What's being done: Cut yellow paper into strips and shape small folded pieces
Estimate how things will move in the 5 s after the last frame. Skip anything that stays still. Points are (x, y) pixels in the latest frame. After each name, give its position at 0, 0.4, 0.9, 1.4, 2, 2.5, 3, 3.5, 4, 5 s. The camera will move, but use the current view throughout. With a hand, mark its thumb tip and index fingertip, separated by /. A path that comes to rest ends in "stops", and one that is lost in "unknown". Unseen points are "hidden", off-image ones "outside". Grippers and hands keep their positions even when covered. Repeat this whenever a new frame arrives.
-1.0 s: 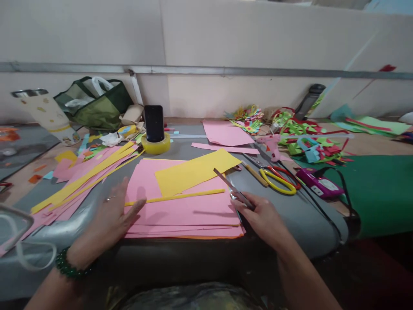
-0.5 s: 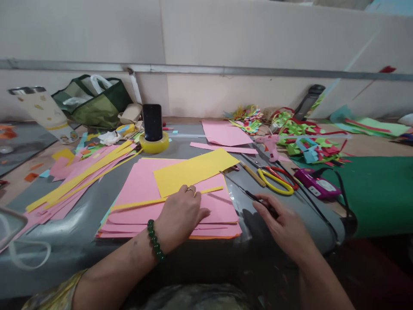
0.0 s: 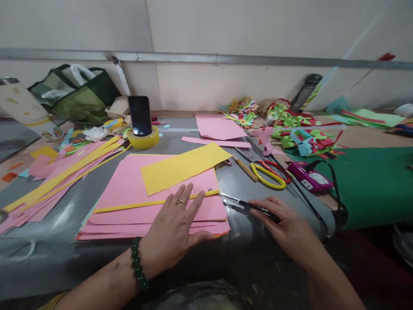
narrow folded yellow paper strip: (158, 202) (158, 204) (146, 215) (148, 211) (149, 211) (149, 209) (153, 203) (157, 198) (158, 198) (163, 204)
left hand: (214, 235)/(202, 196) (227, 243)/(207, 190) (223, 245)/(204, 194) (224, 256)/(210, 196) stops
right hand: (253, 210)/(247, 204) (257, 206)/(252, 201) (253, 206)/(247, 201) (255, 208)/(247, 202) (256, 204)/(249, 199) (252, 202)/(244, 197) (254, 203)/(245, 199) (252, 204)/(244, 200) (255, 211)/(245, 206) (254, 213)/(245, 208)

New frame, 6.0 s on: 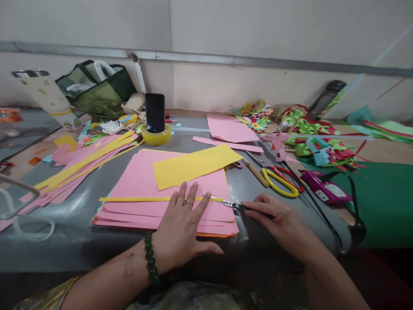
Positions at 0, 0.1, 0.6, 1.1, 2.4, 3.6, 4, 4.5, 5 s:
black utility knife: (241, 208) (247, 209) (245, 209) (251, 206) (248, 208) (247, 206) (250, 210) (240, 202) (241, 205)
narrow folded yellow paper strip: (163, 200) (163, 199) (163, 196) (168, 197) (162, 197) (170, 202) stops
right hand: (249, 211)/(239, 205) (252, 212)/(243, 206) (251, 212)/(242, 208) (257, 211)/(250, 204) (256, 211)/(248, 206) (254, 210)/(246, 205) (255, 213)/(247, 208) (244, 205)/(237, 200) (248, 210)/(241, 204)

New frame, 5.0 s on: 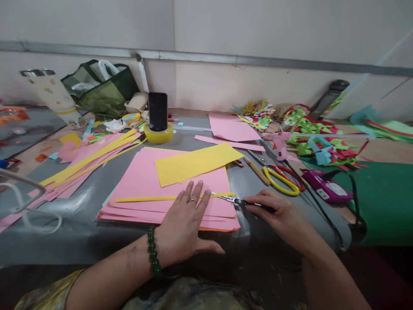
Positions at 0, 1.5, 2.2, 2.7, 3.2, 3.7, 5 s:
left hand: (228, 256)/(211, 192) (227, 260)/(209, 190) (224, 264)/(213, 195) unknown

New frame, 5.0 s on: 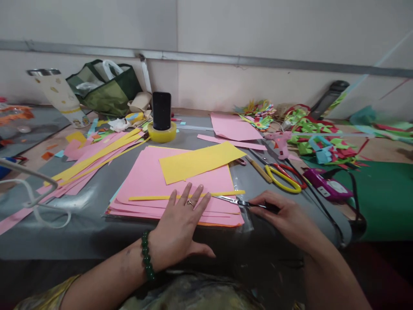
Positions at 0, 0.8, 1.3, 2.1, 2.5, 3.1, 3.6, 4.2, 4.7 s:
black utility knife: (245, 203) (243, 195) (241, 197) (243, 198) (245, 201) (237, 197) (238, 202) (240, 193) (238, 199)
narrow folded yellow paper strip: (187, 196) (191, 191) (193, 192) (200, 192) (202, 194) (200, 192) (201, 192) (207, 190) hidden
left hand: (215, 257)/(210, 195) (227, 249)/(213, 186) (225, 247)/(213, 186) (227, 253)/(214, 189) (226, 254)/(214, 189) (220, 254)/(206, 189) (216, 255)/(205, 188) (227, 251)/(207, 185) unknown
right hand: (251, 207)/(250, 206) (249, 200)/(248, 199) (244, 201)/(242, 200) (248, 202)/(248, 201) (247, 204)/(245, 203) (240, 201)/(239, 199) (240, 204)/(239, 204) (246, 198)/(241, 195) (247, 203)/(241, 201)

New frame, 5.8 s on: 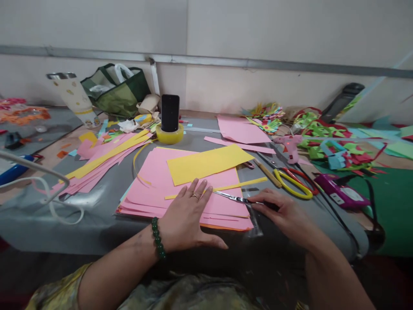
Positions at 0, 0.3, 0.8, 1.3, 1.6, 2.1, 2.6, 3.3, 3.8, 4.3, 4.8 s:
black utility knife: (245, 201) (242, 201) (245, 197) (243, 200) (240, 200) (239, 199) (238, 197) (233, 203) (233, 203) (230, 203) (229, 201)
narrow folded yellow paper strip: hidden (217, 189) (222, 186) (223, 186) (222, 186) (225, 188) (223, 186) (222, 188) stops
right hand: (251, 203)/(246, 201) (246, 203)/(241, 203) (251, 199)/(247, 198) (248, 201)/(243, 199) (244, 201)/(239, 200) (242, 201)/(236, 199) (244, 200)/(238, 198) (241, 203)/(234, 203) (239, 205)/(233, 204) stops

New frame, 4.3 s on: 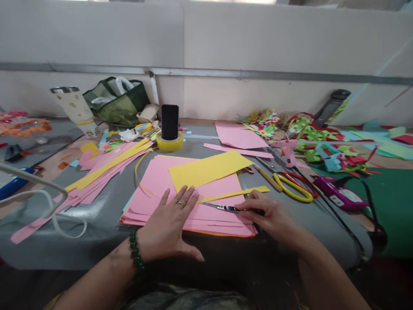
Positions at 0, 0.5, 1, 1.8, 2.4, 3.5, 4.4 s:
black utility knife: (233, 209) (232, 207) (239, 204) (235, 207) (238, 204) (228, 215) (225, 216)
narrow folded yellow paper strip: (223, 196) (222, 194) (226, 192) (226, 193) (229, 193) (233, 198) (233, 196)
left hand: (206, 264)/(201, 194) (211, 265)/(202, 193) (218, 246)/(207, 189) (208, 253)/(198, 192) (206, 265)/(196, 197) (211, 266)/(199, 196) (203, 270)/(194, 200)
right hand: (240, 209)/(234, 209) (239, 210)/(233, 209) (245, 206)/(239, 202) (242, 209)/(235, 208) (247, 207)/(238, 205) (234, 219)/(226, 218) (233, 219)/(226, 219)

